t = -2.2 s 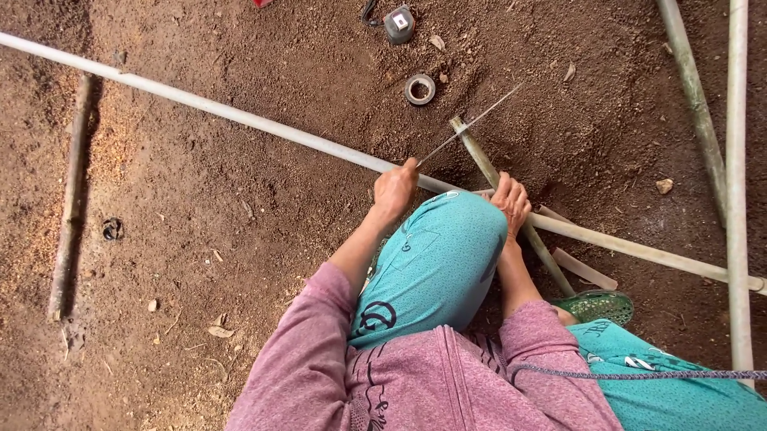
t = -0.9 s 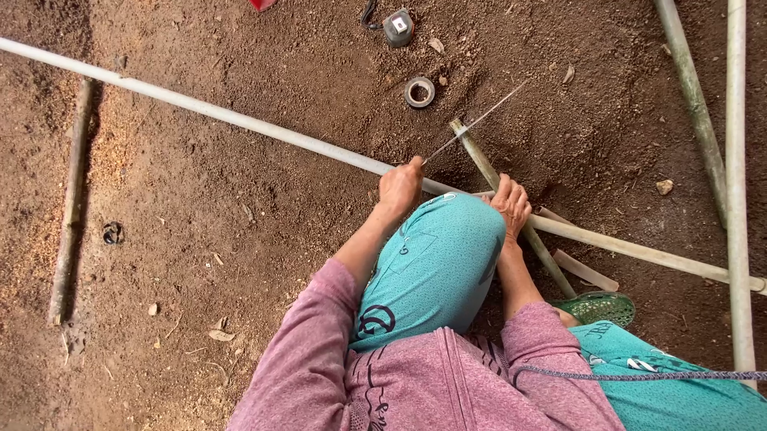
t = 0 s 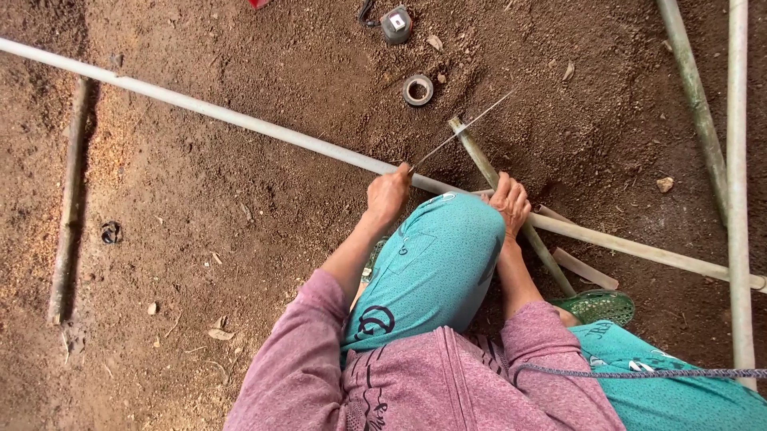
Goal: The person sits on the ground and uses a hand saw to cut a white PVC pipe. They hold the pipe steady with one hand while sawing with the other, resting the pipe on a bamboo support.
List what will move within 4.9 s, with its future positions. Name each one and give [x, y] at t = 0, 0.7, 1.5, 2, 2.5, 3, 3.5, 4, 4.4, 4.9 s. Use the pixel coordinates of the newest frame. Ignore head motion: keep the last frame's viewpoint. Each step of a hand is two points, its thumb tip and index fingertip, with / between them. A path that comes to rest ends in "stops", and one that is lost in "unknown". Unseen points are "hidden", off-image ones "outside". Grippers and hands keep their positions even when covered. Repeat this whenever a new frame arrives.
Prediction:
thin-bladed hand saw: [455, 134] [472, 122] [454, 134] [454, 135] [454, 135] [452, 136] [451, 137] [450, 137] [468, 123] [465, 124]
left hand: [407, 174]/[406, 180] [425, 164]/[421, 169] [406, 174]/[404, 179] [405, 176]/[405, 180] [408, 178]/[406, 182] [408, 179]/[407, 183] [408, 181]/[405, 184] [406, 182]/[403, 185] [422, 166]/[419, 172] [422, 166]/[419, 171]

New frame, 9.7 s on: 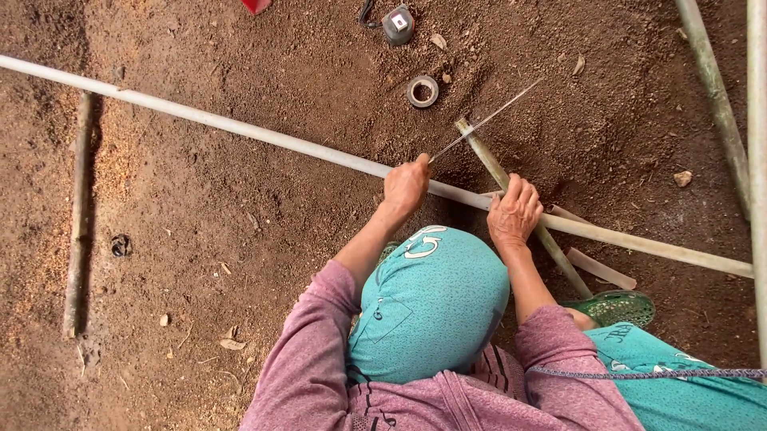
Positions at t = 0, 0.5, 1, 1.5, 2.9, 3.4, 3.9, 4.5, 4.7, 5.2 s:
left hand: [428, 166]/[424, 173] [425, 169]/[422, 175] [424, 170]/[421, 175] [419, 170]/[418, 175] [420, 177]/[418, 183] [427, 169]/[425, 176] [431, 170]/[427, 176] [420, 180]/[416, 183] [427, 166]/[424, 171] [422, 166]/[420, 173]

